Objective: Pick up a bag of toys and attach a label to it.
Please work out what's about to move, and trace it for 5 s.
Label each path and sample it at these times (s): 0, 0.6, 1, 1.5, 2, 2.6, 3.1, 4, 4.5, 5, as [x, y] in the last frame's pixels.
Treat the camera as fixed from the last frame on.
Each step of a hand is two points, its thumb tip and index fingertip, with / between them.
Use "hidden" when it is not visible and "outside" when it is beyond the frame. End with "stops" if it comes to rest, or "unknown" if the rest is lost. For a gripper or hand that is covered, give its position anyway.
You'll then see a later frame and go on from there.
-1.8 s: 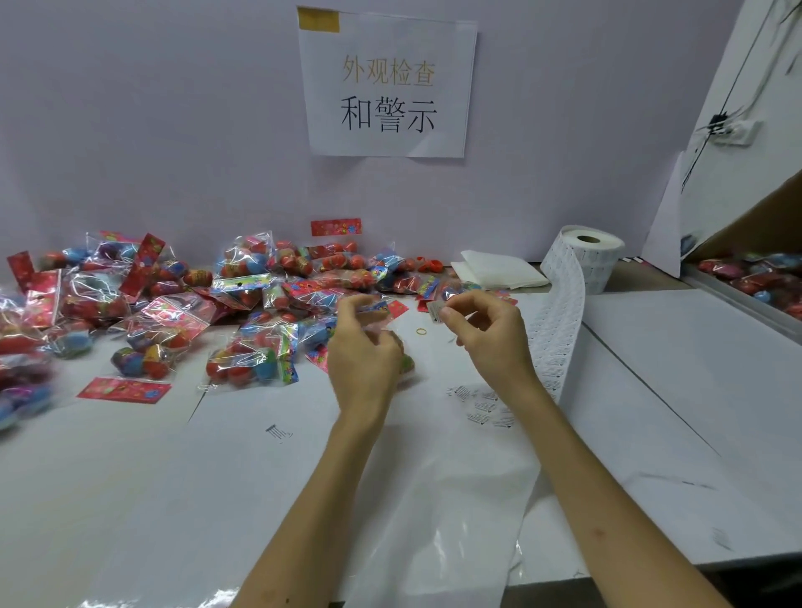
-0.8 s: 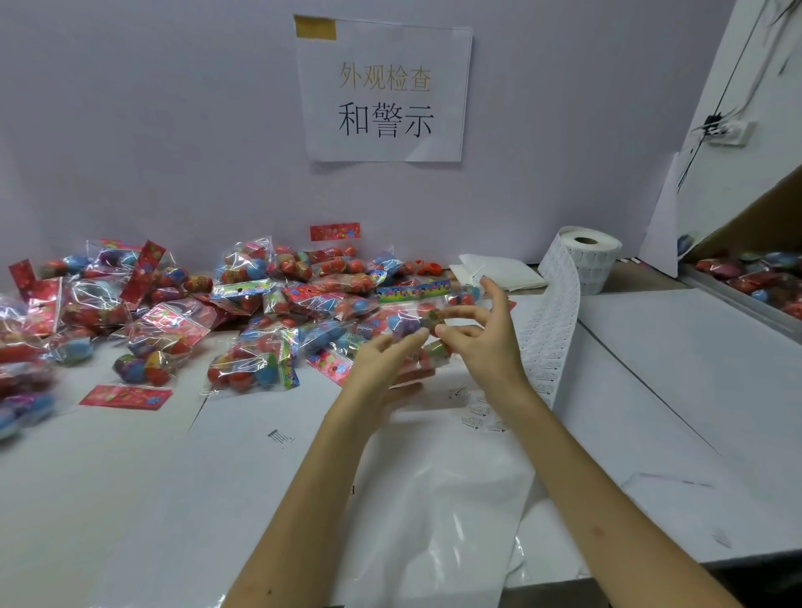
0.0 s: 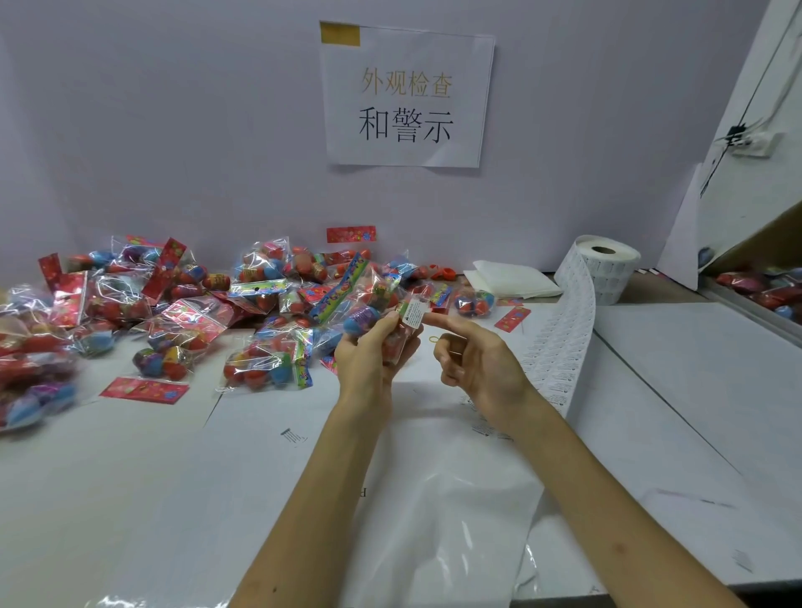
toy bag with blue-green header: [367, 307] [364, 307] [364, 308] [397, 303] [407, 303] [404, 307] [405, 310] [413, 308] [405, 304] [411, 300]
small white label: [415, 312] [412, 311] [411, 311] [435, 321] [444, 331] [437, 325] [437, 326] [445, 333] stops
left hand: [396, 315]/[387, 312] [400, 310]/[385, 307] [408, 319]/[392, 315] [434, 331]/[427, 319] [444, 334]/[434, 320] [425, 316]/[406, 311] [422, 315]/[403, 309] [430, 317]/[413, 309] [426, 321]/[406, 307] [424, 321]/[411, 308]
right hand: [444, 315]/[416, 317] [436, 331]/[417, 312] [435, 334]/[420, 309] [434, 318]/[441, 308] [453, 310]/[451, 317] [447, 319]/[437, 320] [428, 346]/[437, 316] [451, 319]/[444, 329] [429, 336]/[431, 319] [448, 316]/[441, 323]

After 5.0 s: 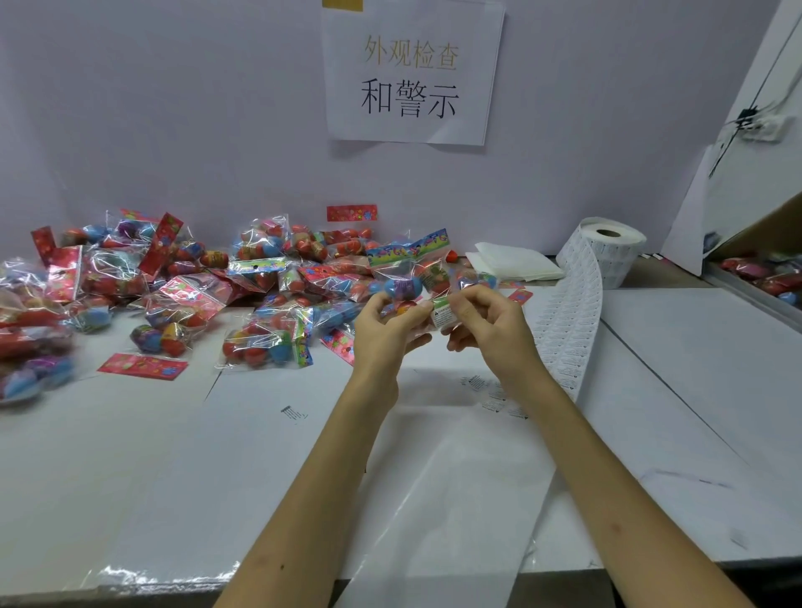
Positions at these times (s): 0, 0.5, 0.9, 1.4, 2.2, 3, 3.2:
toy bag with blue-green header: [414, 278] [452, 310] [443, 336] [457, 365] hidden hidden hidden
small white label: [442, 316] [461, 356] [456, 374] [455, 406] hidden hidden hidden
long white label strip on a roll: [558, 353] [558, 353] [558, 353] [558, 353] [558, 353] [558, 353] [516, 408]
left hand: [426, 300]/[413, 287] [455, 326]/[443, 305] [435, 309]/[442, 318] [467, 330]/[457, 314] [432, 317]/[442, 318] outside outside/[304, 589]
right hand: [451, 295]/[444, 302] [462, 288]/[458, 304] [447, 305]/[448, 308] [470, 331]/[474, 336] [654, 301]/[642, 281] outside outside

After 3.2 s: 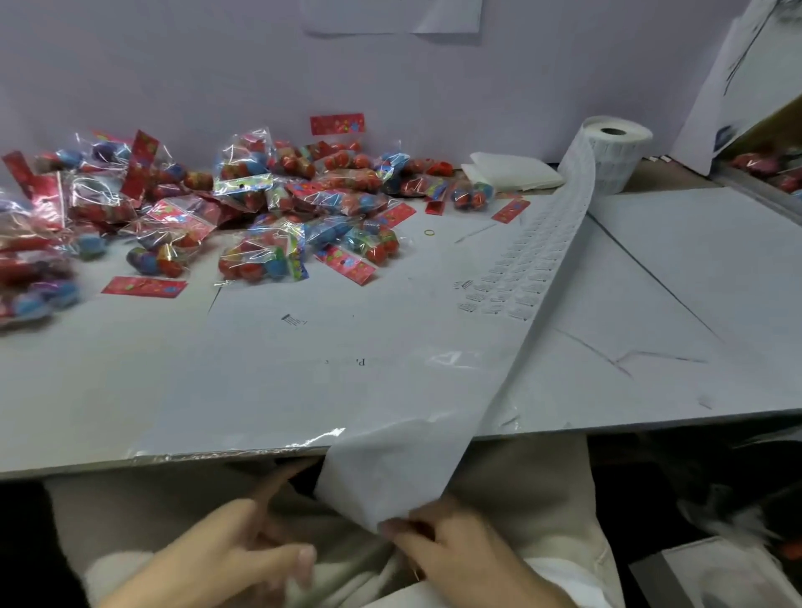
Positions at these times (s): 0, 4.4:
long white label strip on a roll: [504, 298] [479, 333]
left hand: [309, 557]/[317, 462] [371, 248]/[371, 238]
right hand: [374, 525]/[367, 516] [379, 246]/[394, 217]

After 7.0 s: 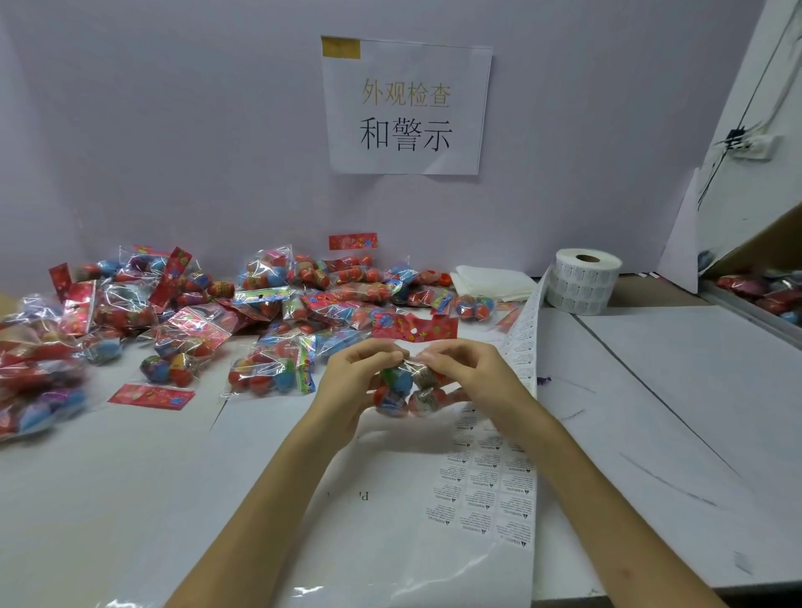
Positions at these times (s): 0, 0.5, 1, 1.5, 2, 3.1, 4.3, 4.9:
toy bag with red header: [411, 372] [423, 357] [417, 362] [416, 338] [389, 327] [376, 360] stops
long white label strip on a roll: [489, 470] [489, 470] [489, 470] [489, 470] [489, 470] [489, 470] [457, 399] [413, 369]
left hand: [402, 358]/[408, 357] [398, 347]/[400, 346] [411, 355]/[411, 345] [401, 345]/[404, 338] [415, 345]/[405, 330] [393, 355]/[359, 331] [462, 386]/[442, 382] [431, 373]/[413, 352]
right hand: [421, 355]/[418, 356] [433, 344]/[435, 351] [429, 351]/[424, 333] [439, 337]/[435, 323] [435, 347]/[427, 322] [492, 328]/[484, 310] [456, 341]/[441, 360] [426, 377]/[405, 371]

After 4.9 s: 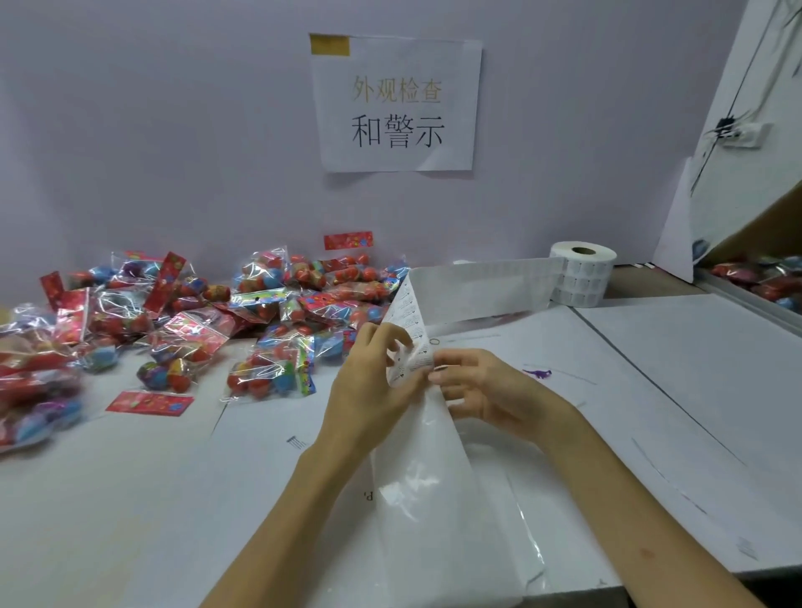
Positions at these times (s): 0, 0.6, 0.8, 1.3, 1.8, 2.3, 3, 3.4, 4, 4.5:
small white label: hidden hidden hidden hidden hidden hidden hidden hidden [413, 350] [436, 338]
long white label strip on a roll: [414, 366] [402, 364] [401, 363] [409, 367] [405, 372] [407, 374] [439, 436] stops
left hand: [432, 369]/[412, 349] [424, 362]/[410, 351] [419, 359]/[407, 353] [410, 356]/[409, 360] [426, 357]/[417, 356] [417, 359]/[413, 361] [367, 316]/[368, 317] [398, 340]/[388, 315] [413, 369]/[412, 321] [365, 348]/[371, 308]
right hand: [426, 374]/[406, 369] [418, 380]/[404, 366] [417, 379]/[404, 356] [417, 382]/[407, 365] [421, 402]/[410, 387] [418, 402]/[413, 389] [456, 338]/[477, 364] [499, 320]/[474, 320] [412, 353]/[417, 330] [437, 339]/[442, 341]

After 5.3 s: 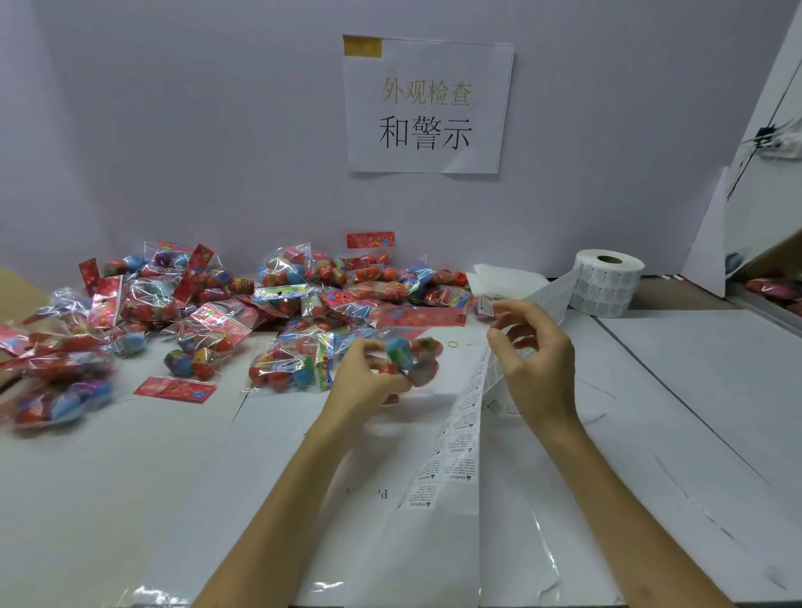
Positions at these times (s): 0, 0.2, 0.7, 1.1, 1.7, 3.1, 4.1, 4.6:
toy bag with red header: [411, 349] [389, 320] [424, 352] [445, 359] [427, 343] [356, 305] [376, 306] [395, 310]
small white label: [485, 306] [521, 269] [503, 266] [483, 275] [494, 275] [395, 309] [421, 327] [429, 339]
left hand: [408, 385]/[392, 354] [425, 359]/[413, 347] [444, 369]/[442, 347] [451, 350]/[444, 361] [447, 368]/[435, 347] [386, 319]/[387, 305] [414, 334]/[398, 316] [418, 344]/[408, 322]
right hand: [490, 329]/[489, 307] [482, 325]/[516, 278] [458, 335]/[504, 272] [457, 345]/[489, 282] [474, 327]/[498, 279] [431, 315]/[399, 307] [413, 327]/[424, 303] [436, 316]/[428, 332]

